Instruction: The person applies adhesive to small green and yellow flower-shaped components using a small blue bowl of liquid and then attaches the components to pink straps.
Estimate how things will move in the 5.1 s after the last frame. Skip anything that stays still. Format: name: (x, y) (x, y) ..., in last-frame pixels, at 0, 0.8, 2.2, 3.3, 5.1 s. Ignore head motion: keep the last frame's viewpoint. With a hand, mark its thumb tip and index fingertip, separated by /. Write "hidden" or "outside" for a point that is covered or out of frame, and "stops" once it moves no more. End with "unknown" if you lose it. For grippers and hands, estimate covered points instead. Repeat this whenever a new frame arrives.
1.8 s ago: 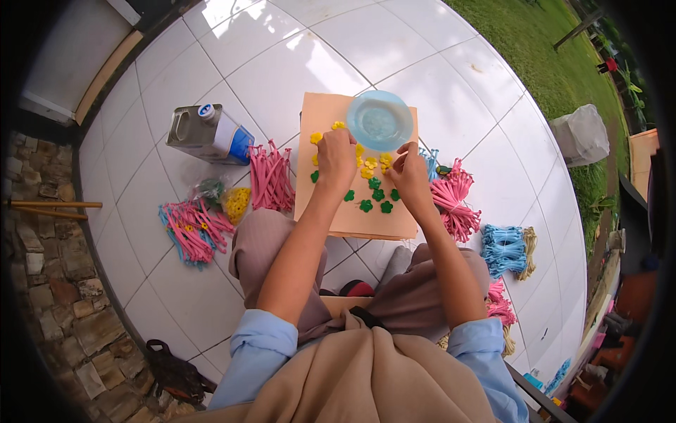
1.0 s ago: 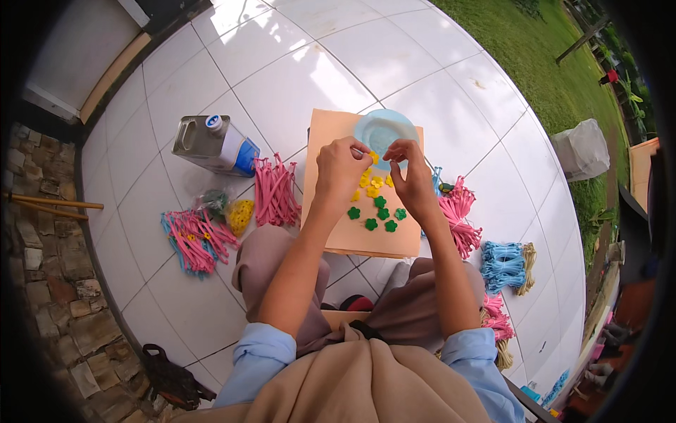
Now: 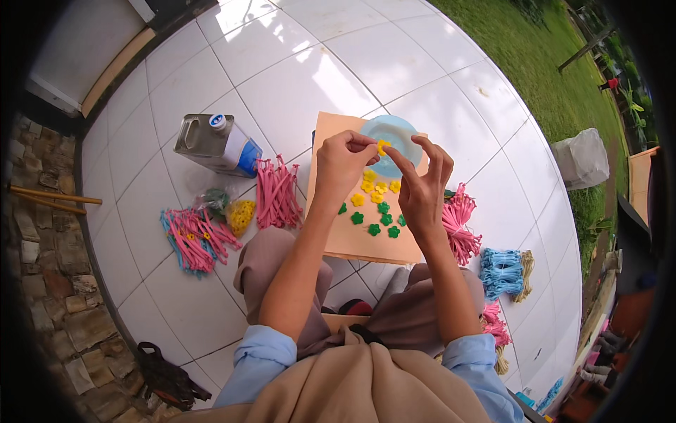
yellow plastic flower: (383, 147) (408, 203) stops
yellow plastic flower: hidden hidden (369, 151) (413, 178) (404, 182)
left hand: (375, 145)/(373, 144) (391, 192)/(388, 190) (361, 148)/(362, 142) (403, 171)/(403, 167) (289, 198)/(280, 178)
right hand: (410, 169)/(392, 150) (424, 188)/(426, 173) (403, 168)/(390, 154) (438, 179)/(437, 166) (297, 198)/(312, 186)

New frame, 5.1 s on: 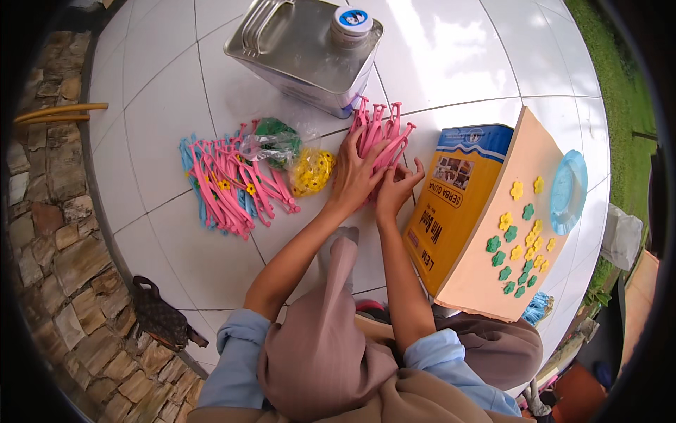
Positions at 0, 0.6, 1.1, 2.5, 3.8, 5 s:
pair of pink sandal straps: (380, 159) outside (569, 396) (518, 393) (496, 270) (499, 308)

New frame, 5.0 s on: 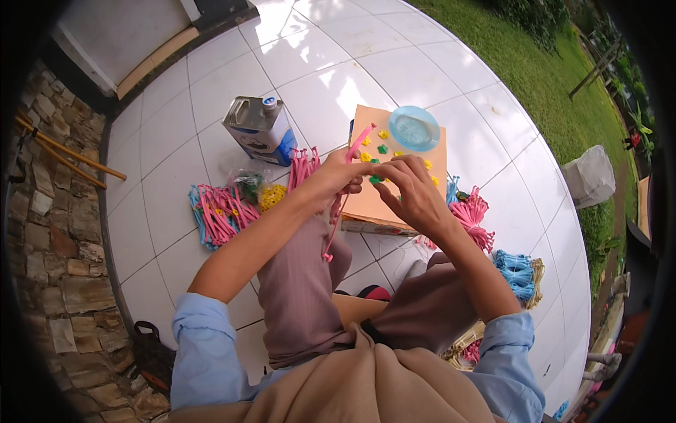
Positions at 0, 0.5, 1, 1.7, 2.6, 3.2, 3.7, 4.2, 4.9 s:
pair of pink sandal straps: (346, 164) (353, 162) (376, 148) (388, 157) (389, 155) (375, 147) (313, 123) (291, 128) (289, 137)
green plastic flower: hidden (385, 169) (410, 147) (402, 153) (400, 154) (387, 142) (301, 77) hidden hidden
left hand: (378, 163)/(364, 157) (383, 160)/(368, 159) (377, 148)/(384, 158) (388, 160)/(392, 155) (389, 161)/(390, 158) (370, 152)/(375, 152) (308, 93)/(321, 90) (282, 148)/(262, 107) (300, 129)/(292, 124)
right hand: (385, 186)/(379, 163) (389, 172)/(406, 142) (417, 148)/(444, 119) (410, 148)/(429, 119) (408, 150)/(428, 117) (396, 144)/(408, 110) (321, 184)/(329, 142) (353, 165)/(357, 124) (346, 216)/(336, 176)

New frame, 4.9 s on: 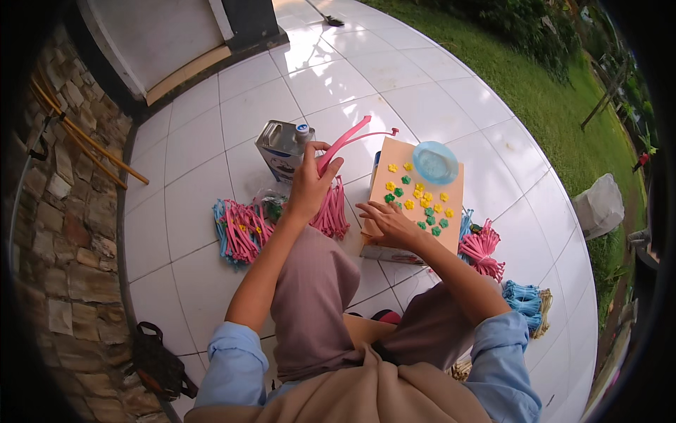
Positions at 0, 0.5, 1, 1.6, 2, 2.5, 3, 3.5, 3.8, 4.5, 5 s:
pair of pink sandal straps: (323, 162) (347, 158) (348, 175) (336, 176) (332, 171) (346, 166) (353, 169) (351, 170) (351, 171) (347, 171) (341, 167)
yellow plastic flower: (391, 186) (391, 186) (391, 186) (391, 186) (399, 170) (408, 152) (386, 161) (380, 156) (380, 157) (377, 157) hidden
left hand: (335, 155)/(327, 151) (350, 156)/(358, 162) (350, 160)/(352, 161) (352, 172)/(336, 171) (349, 169)/(335, 170) (362, 160)/(343, 171) (370, 165)/(349, 176) (373, 164)/(351, 177) (373, 166)/(351, 177) (369, 161)/(347, 177) (364, 160)/(345, 174)
right hand: (367, 241)/(360, 203) (389, 219)/(396, 174) (432, 161)/(459, 129) (404, 195)/(409, 165) (396, 195)/(396, 166) (417, 147)/(440, 127) (393, 155)/(415, 136) (389, 152)/(414, 140) (388, 154)/(412, 141) (382, 150)/(409, 139) (369, 149)/(398, 131)

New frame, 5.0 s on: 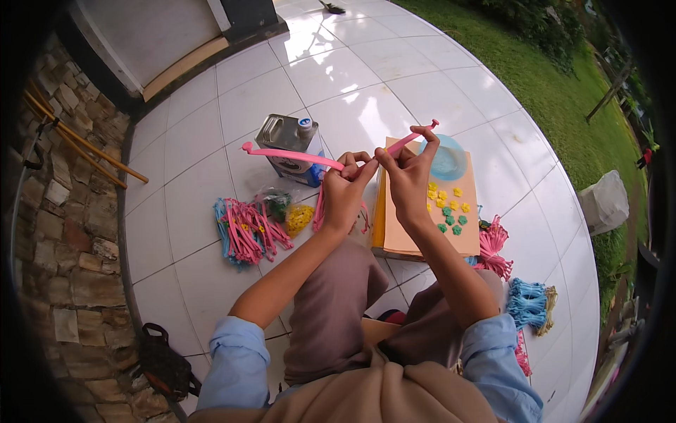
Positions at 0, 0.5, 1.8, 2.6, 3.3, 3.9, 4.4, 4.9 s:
pair of pink sandal straps: (350, 168) (246, 146) hidden hidden hidden hidden hidden hidden
pair of pink sandal straps: hidden hidden (335, 196) (350, 151) (349, 170) (347, 170) (365, 181) (383, 189)
yellow plastic flower: hidden hidden hidden (430, 212) (430, 212) (436, 189) (442, 159) (429, 163)
left hand: (374, 161)/(353, 175) (246, 140)/(227, 131) (334, 196)/(335, 189) (347, 145)/(355, 142) (361, 167)/(349, 167) (363, 165)/(339, 174) (387, 176)/(360, 192) (405, 182)/(378, 200)
right hand: (380, 149)/(410, 129) (336, 191)/(347, 188) (338, 197)/(357, 186) (447, 165)/(488, 118) (453, 154)/(473, 129) (424, 213)/(424, 192) (452, 157)/(476, 133) (435, 160)/(461, 137)

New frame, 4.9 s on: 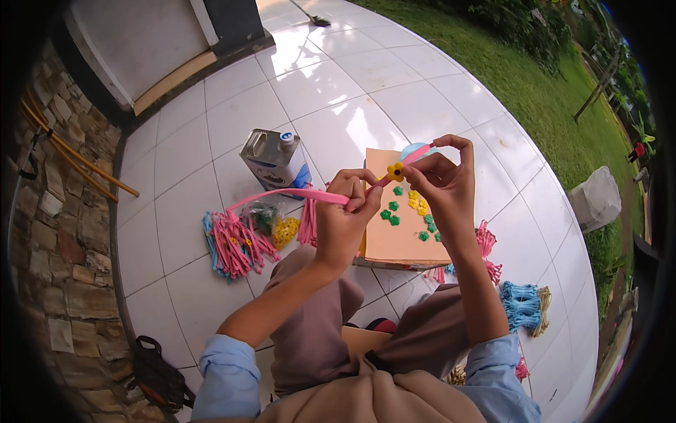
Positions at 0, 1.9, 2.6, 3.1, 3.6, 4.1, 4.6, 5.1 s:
pair of pink sandal straps: (356, 200) (340, 179) (349, 188) (349, 173) (315, 192) (333, 197) (379, 185) (380, 188)
yellow plastic flower: (396, 171) (375, 155) hidden hidden hidden hidden hidden hidden
left hand: (379, 192)/(352, 210) (362, 173)/(343, 180) (334, 185)/(352, 168) (349, 180)/(348, 179) (312, 152)/(321, 158) (341, 165)/(349, 178) (379, 180)/(385, 198) (382, 182)/(392, 196)
right hand: (406, 169)/(433, 144) (394, 159)/(408, 132) (363, 186)/(372, 155) (408, 170)/(422, 146) (387, 216)/(393, 196) (399, 216)/(401, 197) (414, 169)/(442, 158) (404, 172)/(435, 158)

